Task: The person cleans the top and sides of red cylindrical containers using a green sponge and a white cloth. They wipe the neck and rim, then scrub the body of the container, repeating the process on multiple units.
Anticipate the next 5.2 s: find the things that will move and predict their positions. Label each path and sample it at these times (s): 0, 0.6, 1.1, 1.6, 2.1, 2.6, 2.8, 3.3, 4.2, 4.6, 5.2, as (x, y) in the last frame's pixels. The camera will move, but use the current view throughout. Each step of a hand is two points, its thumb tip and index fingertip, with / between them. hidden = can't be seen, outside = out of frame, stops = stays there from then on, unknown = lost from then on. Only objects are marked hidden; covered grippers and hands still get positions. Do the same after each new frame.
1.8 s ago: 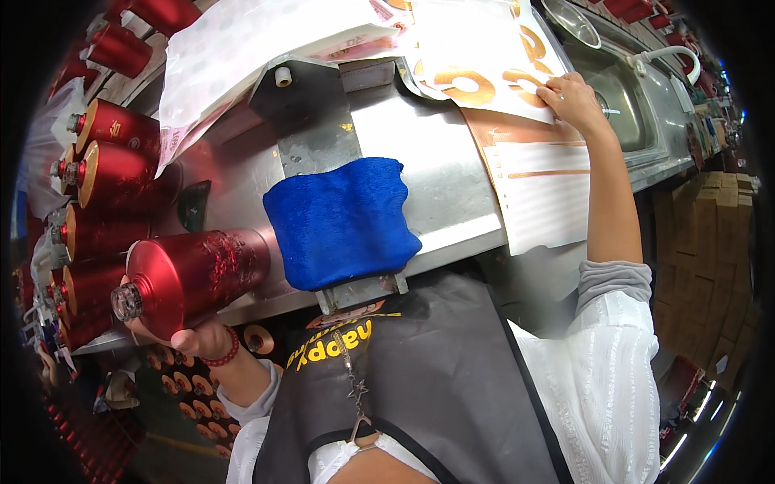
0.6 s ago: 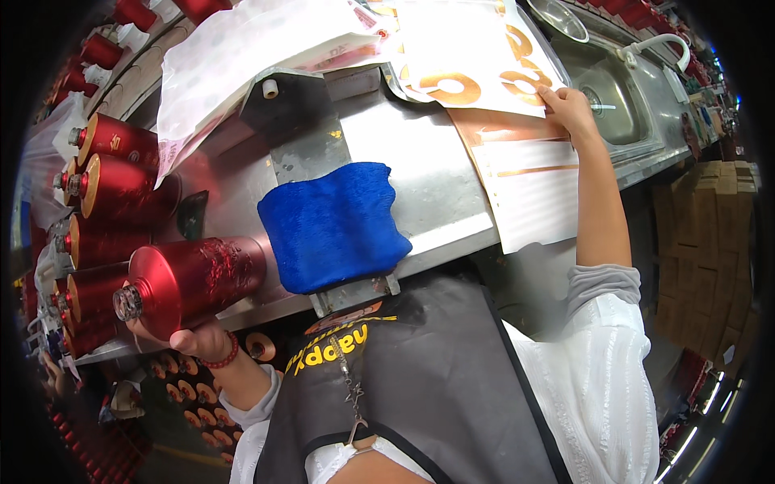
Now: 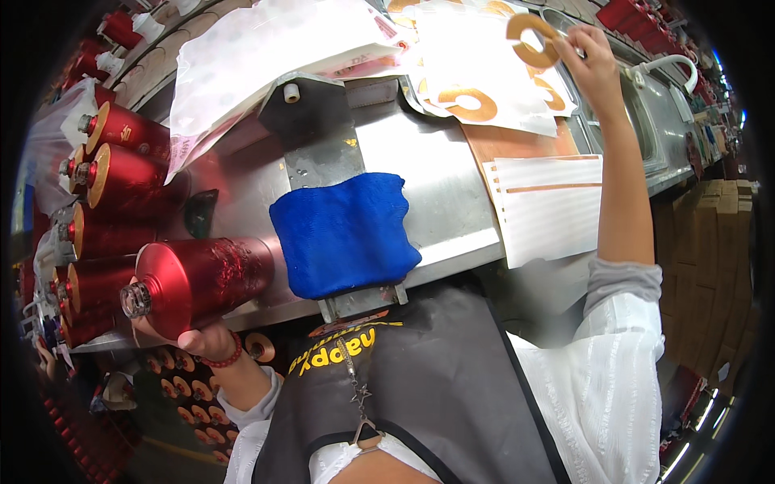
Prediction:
red cylindrical bottle: (200, 281) (187, 282) (190, 295) (178, 287) (168, 298) (183, 273) (182, 271) (182, 269) (181, 258) (179, 253) (181, 251)
gold ring decal: (533, 40) (499, 40) (302, 43) (137, 201) (97, 311) (165, 246) (165, 245) (172, 249) (170, 237) (168, 234) (171, 230)
flat green scraper pad: hidden hidden (376, 74) (202, 232) hidden hidden hidden hidden hidden hidden hidden
left hand: (181, 341)/(129, 278) (221, 328)/(151, 260) (228, 318)/(153, 282) (222, 295)/(138, 269) (193, 322)/(142, 267) (168, 282)/(166, 272) (159, 285)/(144, 261) (169, 295)/(141, 247) (165, 281)/(145, 236) (156, 273)/(144, 232) (157, 266)/(146, 230)
right hand: (553, 40)/(563, 46) (504, 42)/(514, 47) (311, 11)/(300, 8) (120, 178)/(130, 171) (84, 298)/(102, 296) (180, 221)/(196, 229) (182, 211)/(190, 215) (191, 244)/(201, 215) (184, 233)/(186, 204) (181, 221)/(185, 196) (178, 227)/(183, 197)

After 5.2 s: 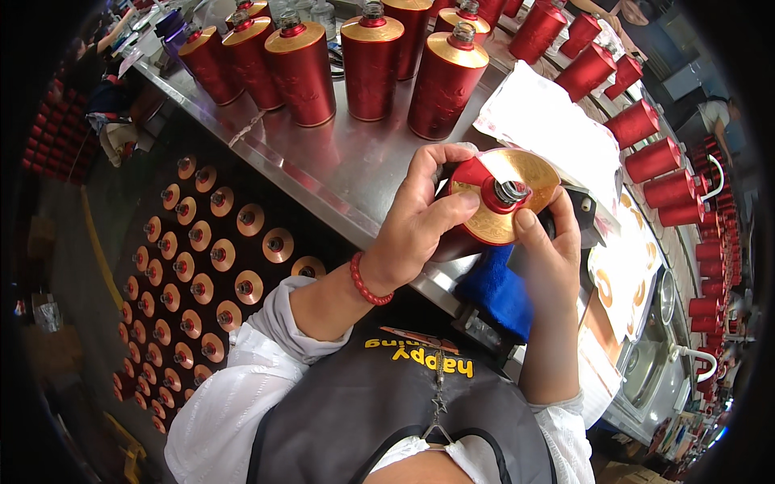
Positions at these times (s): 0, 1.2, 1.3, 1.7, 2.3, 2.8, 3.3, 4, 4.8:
red cylindrical bottle: (487, 213) (486, 216) (486, 216) (487, 216) (492, 214) (489, 209) (494, 209) (498, 208) (502, 221)
left hand: (469, 195)/(466, 153) (479, 211)/(469, 154) (479, 210)/(469, 153) (475, 199)/(474, 155) (482, 262)/(498, 237) (480, 258)/(496, 256) (479, 247)/(499, 240) (500, 267)/(508, 257) (491, 241)/(474, 190)
right hand: (520, 210)/(525, 193) (513, 214)/(524, 195) (513, 214)/(524, 195) (514, 214)/(523, 193) (512, 217)/(524, 203) (513, 216)/(520, 209) (513, 217)/(525, 208) (525, 210)/(531, 207) (524, 232)/(535, 223)

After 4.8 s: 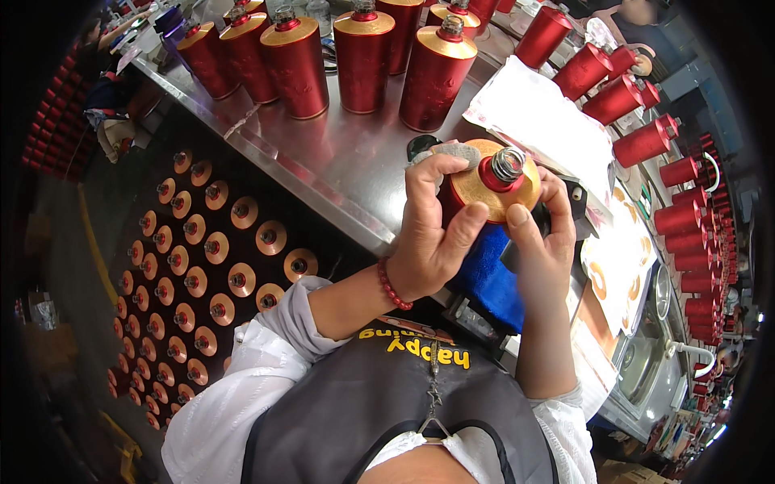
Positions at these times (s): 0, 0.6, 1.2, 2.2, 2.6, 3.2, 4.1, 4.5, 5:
red cylindrical bottle: (487, 194) (490, 193) (490, 191) (494, 195) (490, 196) (471, 195) stops
gold ring decal: (496, 181) (502, 181) (501, 181) (502, 185) (496, 186) (476, 181) (476, 182) stops
left hand: (476, 211)/(458, 162) (482, 197)/(467, 148) (484, 200)/(472, 144) (488, 207)/(483, 142) (489, 205)/(479, 134) (480, 207)/(468, 147) (476, 195)/(472, 146) (478, 203)/(470, 148) (452, 169)/(479, 147)
right hand: (509, 204)/(520, 198) (509, 195)/(523, 201) (511, 199)/(523, 200) (521, 197)/(530, 202) (536, 182)/(524, 160) (506, 207)/(510, 173) (506, 203)/(510, 178) (501, 204)/(510, 178) (495, 205)/(503, 173)

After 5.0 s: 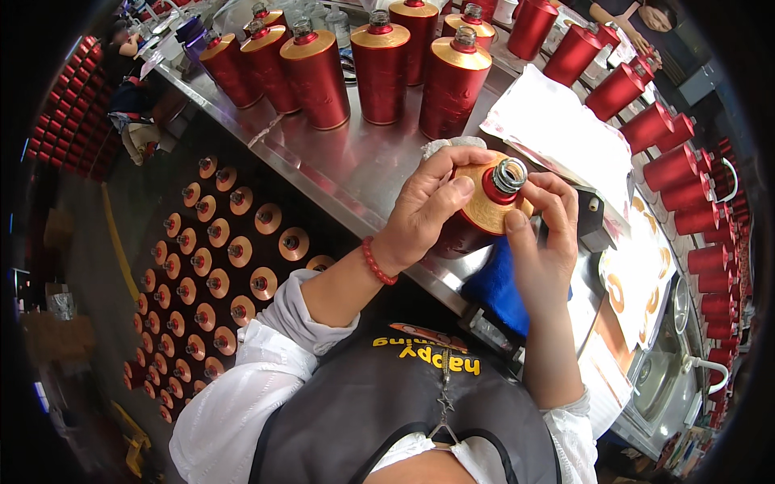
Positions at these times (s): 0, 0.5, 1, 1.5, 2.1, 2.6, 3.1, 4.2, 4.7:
red cylindrical bottle: (482, 208) (483, 204) (489, 206) (481, 201) (487, 206) (496, 265) (499, 273) (500, 272) (505, 269)
gold ring decal: (494, 194) (488, 191) (495, 192) (487, 192) (492, 201) (488, 242) (495, 249) (499, 256) (513, 256)
flat green scraper pad: (531, 259) (543, 252) (553, 245) (501, 223) (548, 196) (546, 214) (540, 209) (548, 211) (575, 215)
left hand: (466, 179)/(492, 157) (462, 214)/(457, 162) (492, 244)/(488, 201) (493, 247)/(460, 141) (485, 258)/(472, 154) (485, 302)/(471, 169) (487, 317)/(475, 176) (502, 308)/(481, 187) (500, 312)/(511, 196)
right hand: (508, 214)/(517, 183) (531, 208)/(516, 181) (536, 248)/(548, 212) (516, 257)/(517, 237) (540, 177)/(547, 172) (548, 186)/(563, 172) (535, 198)/(552, 184) (543, 208)/(551, 179) (563, 199)/(567, 186)

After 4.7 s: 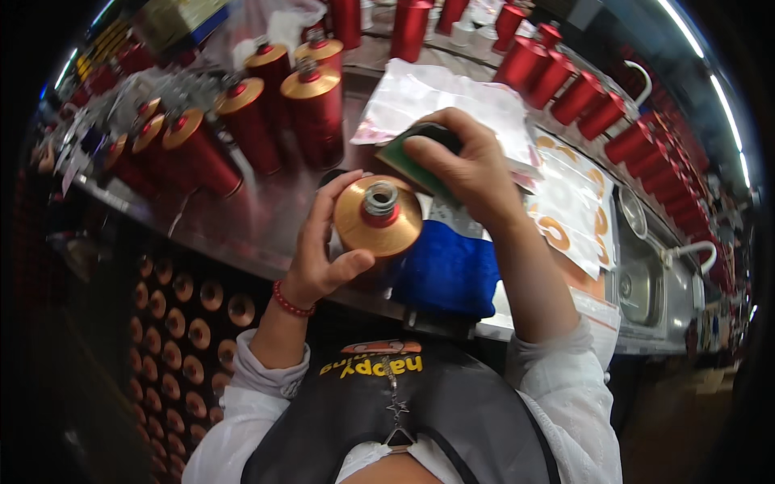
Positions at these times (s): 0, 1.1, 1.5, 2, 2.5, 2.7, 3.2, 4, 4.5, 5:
red cylindrical bottle: (377, 230) (382, 219) (381, 218) (378, 210) (374, 211) (372, 210) (367, 200) (348, 179) stops
gold ring decal: (378, 217) (381, 211) (383, 210) (379, 202) (380, 197) (377, 195) (371, 182) (345, 164) stops
flat green scraper pad: (420, 160) (393, 159) (350, 161) (359, 142) (359, 149) (362, 147) (400, 225) (425, 155) hidden hidden
left hand: (381, 263)/(363, 173) (393, 247)/(364, 174) (387, 244)/(368, 172) (372, 234)/(377, 165) (356, 217)/(387, 161) (356, 214)/(386, 161) (352, 204)/(371, 154) (379, 212)/(307, 158) (341, 209)/(305, 174) (346, 207)/(311, 173)
right hand: (399, 152)/(405, 141) (385, 143)/(388, 134) (341, 153)/(337, 141) (337, 148)/(339, 135) (352, 144)/(354, 134) (356, 140)/(359, 134) (414, 224)/(412, 200) (417, 159)/(406, 129) (397, 192)/(381, 159) (391, 197)/(383, 164)

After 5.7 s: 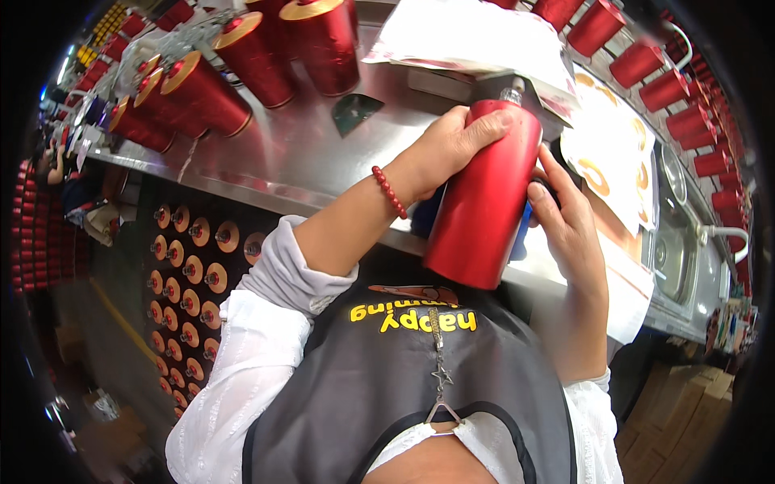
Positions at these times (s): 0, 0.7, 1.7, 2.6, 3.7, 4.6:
red cylindrical bottle: (484, 194) (499, 182) stops
gold ring decal: (509, 105) (516, 113) (516, 113) (516, 113) (516, 113) (525, 108)
pink printed label decal: hidden hidden hidden (525, 51) (596, 98) (620, 231)
left hand: (504, 113)/(506, 129) (403, 59)/(421, 80) (411, 92)/(420, 90) (410, 96)/(418, 91) (405, 107)/(412, 104) (468, 254)/(456, 157)
right hand: (528, 184)/(534, 145) (585, 94)/(570, 80) (493, 76)/(460, 80) (557, 68)/(535, 57) (587, 37)/(597, 39) (639, 202)/(651, 203)

